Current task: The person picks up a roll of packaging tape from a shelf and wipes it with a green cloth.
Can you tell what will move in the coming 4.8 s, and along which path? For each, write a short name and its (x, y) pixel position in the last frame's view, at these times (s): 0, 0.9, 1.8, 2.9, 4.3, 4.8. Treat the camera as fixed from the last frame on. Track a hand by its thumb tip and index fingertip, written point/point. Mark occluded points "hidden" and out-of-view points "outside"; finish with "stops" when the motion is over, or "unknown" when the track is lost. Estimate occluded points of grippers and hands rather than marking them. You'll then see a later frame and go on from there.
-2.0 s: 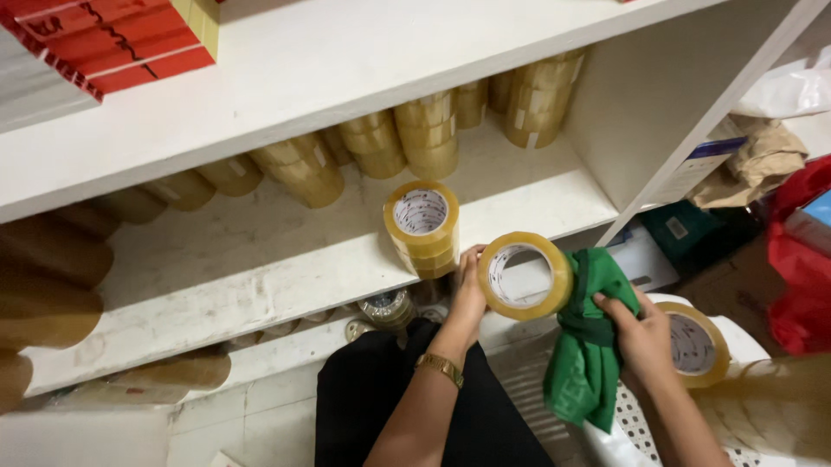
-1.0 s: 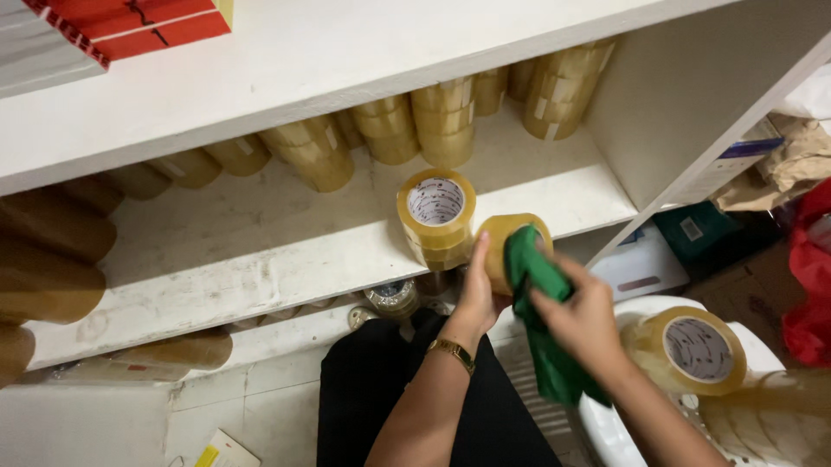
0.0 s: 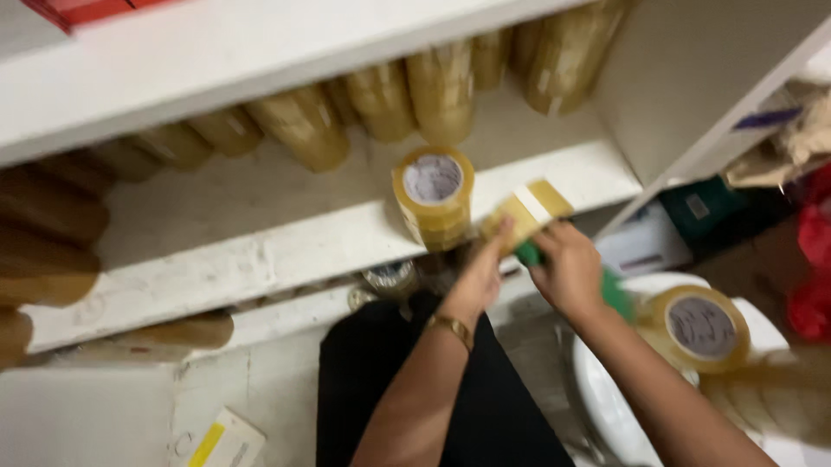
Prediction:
green cloth: (571, 275) (541, 289) (529, 280) (509, 215) (758, 400) (633, 290)
roll of clear packing tape: (526, 215) (531, 206) (511, 199) (430, 160) stops
roll of clear packing tape: (699, 327) (699, 327) (699, 327) (699, 327) (667, 304) (533, 239)
left hand: (507, 203)/(508, 217) (499, 213)/(525, 216) (510, 231)/(502, 204) (448, 203)/(382, 170) (672, 346)/(681, 334) (530, 234)/(535, 238)
right hand: (532, 256)/(529, 245) (532, 236)/(539, 223) (520, 242)/(525, 217) (495, 185)/(505, 154) (748, 374)/(816, 347) (618, 282)/(642, 236)

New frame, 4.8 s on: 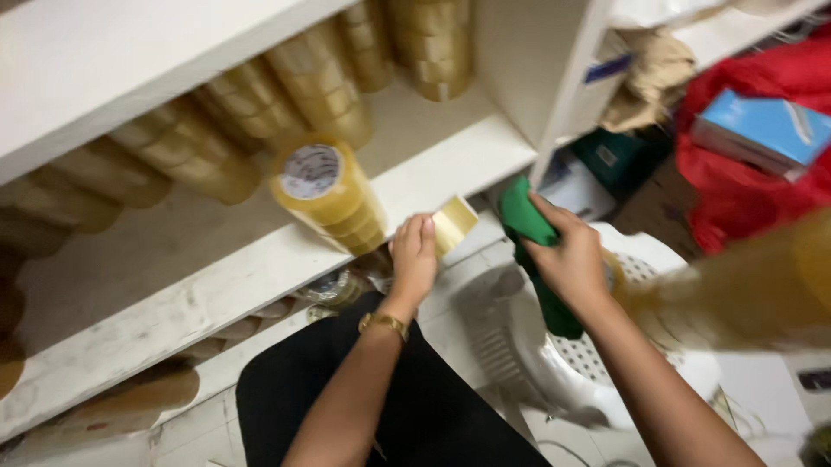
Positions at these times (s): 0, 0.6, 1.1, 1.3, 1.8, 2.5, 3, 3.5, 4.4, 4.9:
green cloth: (535, 253) (451, 211) (442, 214) (433, 217) (510, 259) (462, 223) (497, 254) (473, 236) (497, 257) (478, 238)
roll of clear packing tape: (449, 226) (421, 226) (418, 229) (422, 233) (452, 237) (426, 230) (433, 223) (443, 229) (441, 224) (429, 222)
left hand: (433, 222)/(442, 224) (381, 223)/(397, 228) (385, 223)/(397, 231) (390, 223)/(404, 239) (443, 231)/(434, 228) (415, 219)/(401, 234) (415, 221)/(404, 240) (429, 230)/(428, 228) (393, 221)/(412, 220) (370, 213)/(392, 210)
right hand: (522, 248)/(530, 201) (452, 230)/(441, 191) (445, 245)/(427, 208) (442, 243)/(426, 211) (487, 233)/(486, 207) (469, 253)/(452, 210) (474, 232)/(472, 202) (475, 252)/(466, 212) (485, 232)/(491, 204) (485, 270)/(468, 231)

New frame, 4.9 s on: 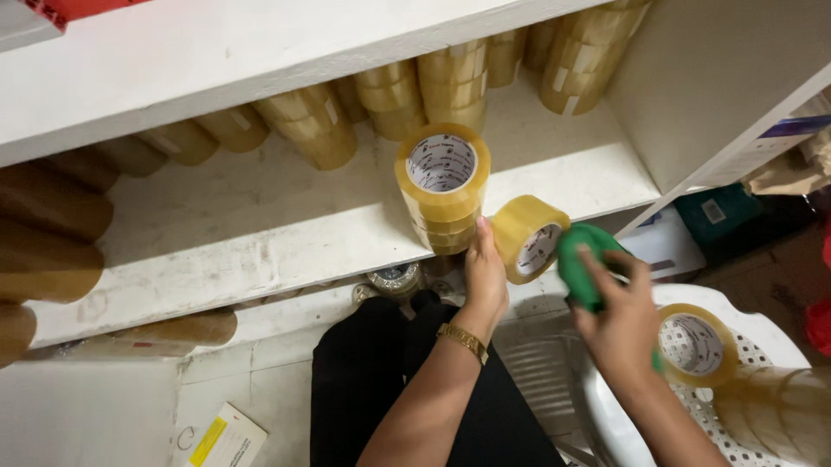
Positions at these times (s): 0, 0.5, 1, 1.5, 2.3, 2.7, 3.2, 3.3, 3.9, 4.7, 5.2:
green cloth: (587, 270) (552, 317) (557, 319) (583, 293) (565, 313) (669, 353) (579, 255) (587, 270) (591, 288) (619, 306) (636, 311)
roll of clear packing tape: (530, 239) (544, 229) (563, 236) (545, 228) (560, 237) (546, 231) (546, 267) (562, 245) (561, 246) (430, 147) (443, 159)
left hand: (482, 217)/(497, 218) (514, 224)/(510, 227) (565, 228)/(545, 240) (537, 223)/(529, 231) (559, 242)/(541, 249) (573, 286)/(507, 218) (572, 313)/(542, 225) (565, 307)/(533, 221) (566, 301)/(533, 227) (479, 199)/(369, 158) (490, 210)/(384, 163)
right hand: (582, 306)/(579, 260) (544, 259)/(548, 246) (558, 269)/(563, 260) (537, 281)/(537, 268) (548, 282)/(553, 272) (639, 306)/(646, 284) (569, 294)/(558, 251) (582, 312)/(571, 269) (588, 334)/(577, 286) (635, 334)/(631, 283) unknown

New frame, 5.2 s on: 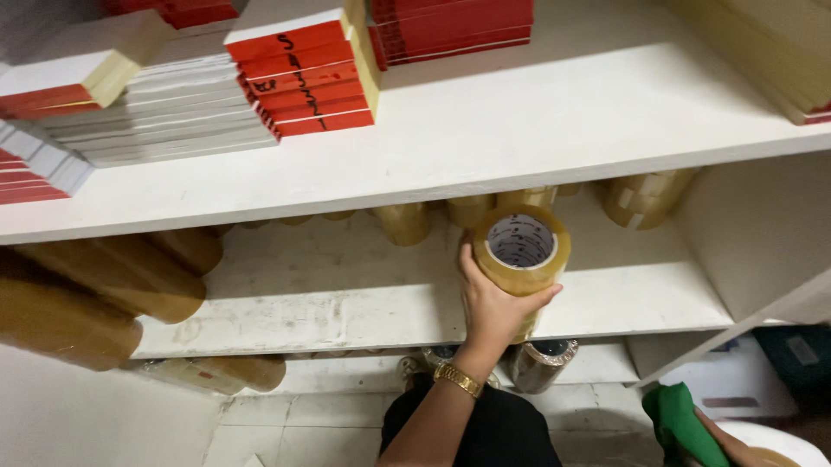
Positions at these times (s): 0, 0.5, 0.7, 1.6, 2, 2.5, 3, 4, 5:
green cloth: (705, 430) (726, 439) outside (704, 400) (628, 369) (625, 370) (611, 373) (649, 403) (688, 447)
roll of clear packing tape: (769, 459) (769, 459) (769, 459) (681, 397) (591, 368) (580, 360) (588, 367) (604, 380) (637, 378)
left hand: (559, 297)/(469, 242) (592, 332)/(499, 275) (691, 433)/(714, 403) (639, 375)/(647, 377) (554, 332)/(570, 358) (558, 331)/(573, 357) (553, 332)/(569, 352) (593, 346)/(590, 373) (604, 353)/(613, 368)

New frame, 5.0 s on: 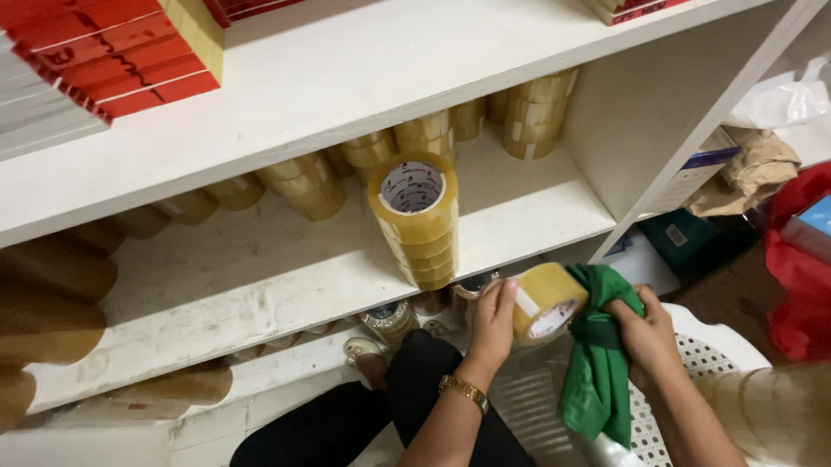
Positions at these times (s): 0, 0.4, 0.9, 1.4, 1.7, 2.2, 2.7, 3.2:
green cloth: (597, 350) (551, 314) (585, 355) (600, 403) (654, 404) (636, 387) (611, 352) (225, 446)
roll of clear packing tape: (545, 304) (505, 291) (505, 364) (504, 434) (504, 434) (504, 434) hidden hidden
left hand: (516, 288)/(528, 299) (502, 298)/(508, 304) (488, 296)/(494, 299) (480, 327)/(482, 326) (492, 349)/(494, 353) (486, 335)/(490, 335) (327, 443)/(320, 433) outside/(221, 438)
right hand: (605, 312)/(618, 309) (546, 337)/(547, 305) (593, 314)/(600, 306) (610, 378)/(617, 369) (670, 369)/(678, 364) (614, 424)/(624, 378) (579, 389)/(578, 327) (250, 444)/(245, 404)

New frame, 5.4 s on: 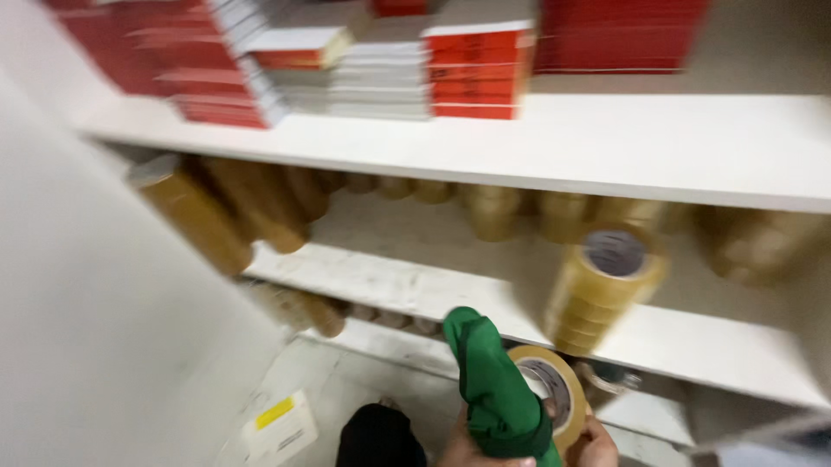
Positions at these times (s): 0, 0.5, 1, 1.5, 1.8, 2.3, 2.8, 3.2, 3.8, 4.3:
green cloth: (500, 392) (649, 426) (695, 451) outside outside outside outside outside (714, 458) outside
roll of clear packing tape: (545, 396) (596, 395) (625, 408) (666, 447) outside (660, 431) (657, 392) (711, 428) (704, 408) (751, 414)
left hand: outside/(505, 387) outside/(621, 410) outside/(602, 387) outside (609, 430)/(614, 429) (633, 380)/(641, 383) (604, 358)/(624, 361) (705, 408)/(666, 372) (713, 373)/(662, 390) (724, 426)/(664, 363)
right hand: (578, 415)/(563, 394) (642, 443)/(716, 381) outside/(689, 466) outside outside outside/(722, 447) outside outside outside/(684, 440) (710, 449)/(733, 434)

